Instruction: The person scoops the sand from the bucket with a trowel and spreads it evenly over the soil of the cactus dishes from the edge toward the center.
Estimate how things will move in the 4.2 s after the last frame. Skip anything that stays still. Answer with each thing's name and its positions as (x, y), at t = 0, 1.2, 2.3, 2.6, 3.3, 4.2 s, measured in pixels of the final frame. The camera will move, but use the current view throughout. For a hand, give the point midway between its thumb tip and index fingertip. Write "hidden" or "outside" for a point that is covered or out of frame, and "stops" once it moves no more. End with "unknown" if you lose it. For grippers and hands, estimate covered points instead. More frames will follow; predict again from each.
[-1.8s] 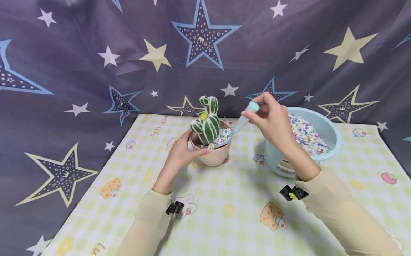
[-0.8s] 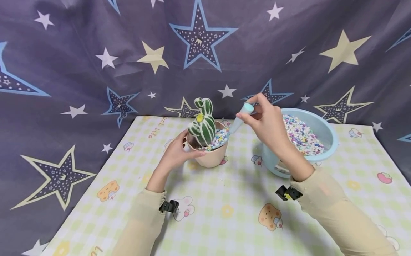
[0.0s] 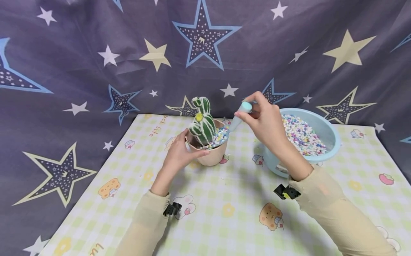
light blue plastic trowel: (234, 125) (231, 125) (230, 124) (227, 125) (223, 125) (222, 123)
right hand: (235, 109) (231, 110) (229, 109) (225, 112) (220, 115) (218, 117)

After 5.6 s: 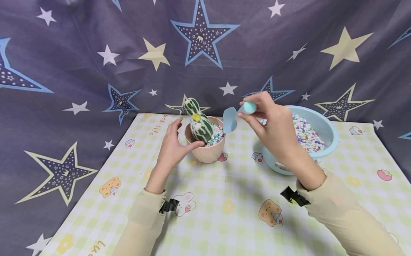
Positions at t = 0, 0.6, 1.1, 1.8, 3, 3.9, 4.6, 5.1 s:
light blue plastic trowel: (238, 114) (249, 113) (263, 110) (280, 105) (306, 106) (332, 113) (348, 118) (352, 121)
left hand: (187, 129) (187, 125) (194, 123) (208, 121) (238, 125) (257, 131) (267, 131) unknown
right hand: (237, 108) (251, 106) (268, 101) (290, 95) (323, 94) (357, 97) (379, 98) (383, 99)

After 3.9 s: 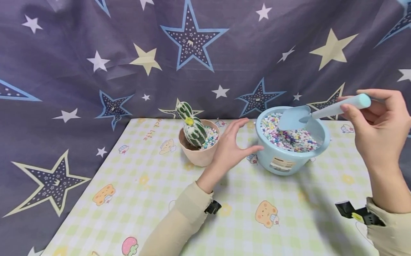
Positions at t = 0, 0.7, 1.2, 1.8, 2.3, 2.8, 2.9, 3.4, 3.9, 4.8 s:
light blue plastic trowel: (320, 113) (337, 118) (340, 120) (345, 125) (343, 130) (334, 137) (330, 139) (319, 134) (317, 135) (315, 135)
left hand: (250, 132) (260, 132) unknown
right hand: (344, 97) (364, 98) (369, 98) (373, 103) (367, 105) (359, 123) (355, 126) (338, 124) stops

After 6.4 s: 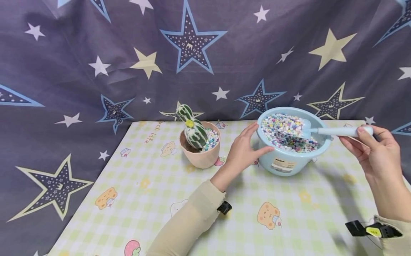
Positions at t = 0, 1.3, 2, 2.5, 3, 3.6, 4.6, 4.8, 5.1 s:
light blue plastic trowel: (323, 131) (316, 128) (306, 127) (294, 125) (280, 123) (267, 122) (251, 124) (247, 125) (244, 126)
left hand: (259, 135) (250, 135) (238, 140) (217, 136) (191, 129) (177, 129) (181, 138) (183, 140) (184, 140)
right hand: (353, 128) (345, 123) (333, 121) (322, 119) (306, 114) (291, 113) (271, 113) (267, 114) (263, 115)

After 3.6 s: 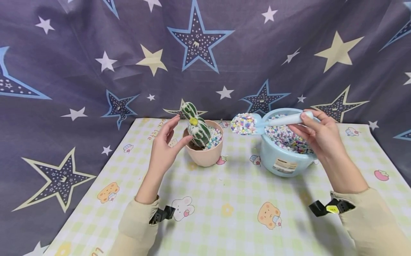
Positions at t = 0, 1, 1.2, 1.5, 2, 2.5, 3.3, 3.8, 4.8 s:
light blue plastic trowel: (272, 122) (255, 124) (251, 124) (248, 126) (244, 127) (243, 128) (240, 126) (240, 126) (237, 123)
left hand: (181, 126) (184, 136) (187, 138) stops
right hand: (295, 114) (276, 113) (272, 114) (267, 115) (263, 114) (261, 114) (255, 110) (254, 110) (249, 108)

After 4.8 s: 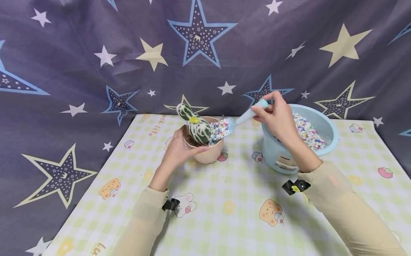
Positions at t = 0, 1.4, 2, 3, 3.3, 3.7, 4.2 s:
light blue plastic trowel: (240, 120) (237, 120) (235, 119) (231, 119) (229, 119) (223, 121) (224, 120)
right hand: (251, 104) (246, 102) (244, 101) (235, 101) (232, 100) (225, 101) (224, 101)

